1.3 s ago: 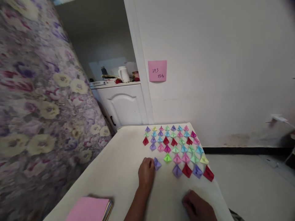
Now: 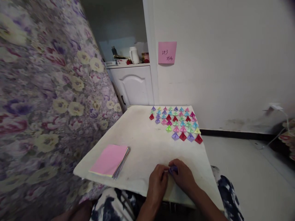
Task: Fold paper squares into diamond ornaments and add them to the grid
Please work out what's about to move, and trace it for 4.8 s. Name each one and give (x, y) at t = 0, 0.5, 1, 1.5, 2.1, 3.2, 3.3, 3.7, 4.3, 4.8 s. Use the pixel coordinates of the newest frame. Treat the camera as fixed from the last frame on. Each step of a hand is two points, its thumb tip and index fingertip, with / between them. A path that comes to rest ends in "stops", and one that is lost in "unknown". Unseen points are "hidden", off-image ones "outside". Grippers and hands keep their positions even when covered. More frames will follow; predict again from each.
purple folded paper diamond: (173, 169) (172, 171) (172, 169) (172, 169) (170, 172) (173, 173) (173, 173) (174, 176) (175, 174) (176, 173)
right hand: (176, 171)/(171, 166) (172, 172)/(170, 171) (171, 171)/(170, 170) (170, 174)/(170, 171) (171, 173)/(169, 168) (177, 177)/(173, 174) (177, 177)/(173, 174) (176, 179)/(172, 176) (178, 178)/(172, 173) (181, 177)/(175, 167)

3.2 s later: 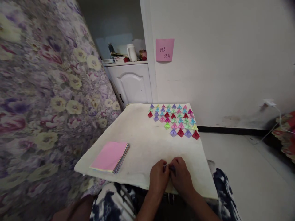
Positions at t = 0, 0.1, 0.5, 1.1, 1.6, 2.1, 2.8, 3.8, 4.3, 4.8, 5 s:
purple folded paper diamond: (171, 167) (171, 167) (171, 169) (172, 168) (173, 167) (173, 166) (174, 165) (173, 161) stops
left hand: (166, 166)/(168, 165) (165, 167)/(168, 167) (164, 168)/(168, 169) (165, 167)/(169, 168) (165, 163)/(167, 160) (168, 167)/(172, 169) (169, 167)/(172, 171) (170, 165)/(172, 168) (170, 164)/(172, 167) stops
right hand: (174, 171)/(170, 168) (174, 170)/(170, 168) (174, 173)/(170, 169) (175, 171)/(170, 166) (178, 170)/(173, 162) (179, 170)/(174, 162) (181, 166)/(175, 160) (178, 162)/(177, 158) (178, 161)/(175, 160) (178, 162)/(174, 158) (180, 164)/(176, 157)

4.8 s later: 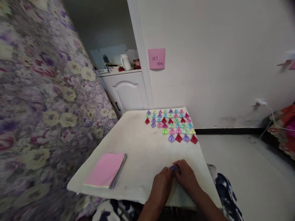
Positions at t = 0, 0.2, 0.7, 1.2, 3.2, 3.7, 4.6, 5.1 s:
purple folded paper diamond: (174, 169) (174, 169) (175, 169) (175, 169) (158, 128) (158, 128) (158, 133) (158, 133)
left hand: (171, 175)/(174, 176) (172, 176)/(175, 176) (170, 177)/(175, 175) (171, 174)/(174, 178) (155, 132)/(156, 129) (156, 132)/(157, 128) (151, 195)/(155, 187) (107, 209)/(112, 200)

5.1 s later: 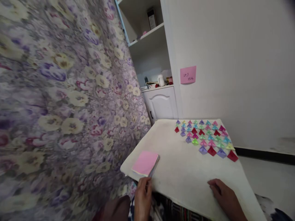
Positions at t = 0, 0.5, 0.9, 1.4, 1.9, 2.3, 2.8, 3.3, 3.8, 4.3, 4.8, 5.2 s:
pink paper square: (146, 162) (146, 161) (146, 161) (155, 160) (202, 192) (205, 195) (205, 197) (204, 200) (201, 200) (198, 194) (199, 196) (200, 200)
left hand: (151, 184)/(153, 180) (149, 169)/(148, 165) (149, 168)/(149, 167) (162, 174)/(163, 171) (205, 209)/(210, 211) (190, 203)/(195, 198) (192, 205)/(193, 208) (197, 203)/(196, 202) (196, 200)/(193, 194) (193, 197)/(178, 177) (191, 199)/(194, 199) (190, 197)/(193, 202)
right hand: (212, 186)/(209, 184) (211, 185)/(209, 184) (212, 186)/(209, 184) (211, 181)/(209, 180) (222, 186)/(222, 181) (224, 190)/(222, 183) (225, 191)/(222, 184) (224, 198)/(219, 186) (218, 198)/(213, 195) (216, 198)/(210, 188) (216, 200)/(210, 191) (217, 198)/(215, 198)

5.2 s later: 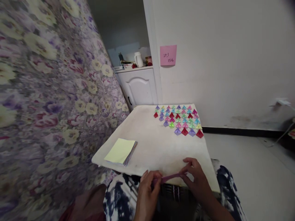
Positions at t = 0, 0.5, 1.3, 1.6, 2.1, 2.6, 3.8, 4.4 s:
pink paper square: (171, 177) (174, 181) (168, 174) (167, 179) (173, 170) (170, 169) (166, 176) (168, 178)
left hand: (160, 179)/(162, 182) (156, 172)/(158, 168) (159, 172)/(163, 166) (165, 177)/(167, 168) (154, 170)/(165, 169) (164, 174)/(166, 171) (168, 177)/(163, 164) (172, 179)/(167, 166)
right hand: (183, 173)/(181, 174) (183, 170)/(186, 175) (175, 179)/(179, 181) (174, 179)/(175, 178) (180, 170)/(179, 168) (181, 170)/(179, 170) (184, 181)/(177, 177) (187, 185)/(181, 186)

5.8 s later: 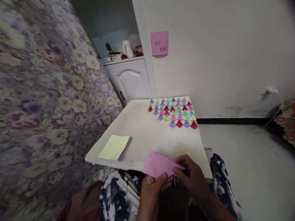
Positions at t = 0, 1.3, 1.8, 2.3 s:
pink paper square: (162, 167) (167, 168) (165, 156) (162, 134)
left hand: (168, 172)/(170, 172) (174, 176)/(174, 172) (158, 154)/(162, 152) (156, 131)/(159, 131)
right hand: (175, 169)/(176, 166) (173, 173)/(176, 175) (169, 159)/(175, 161) (165, 137)/(166, 139)

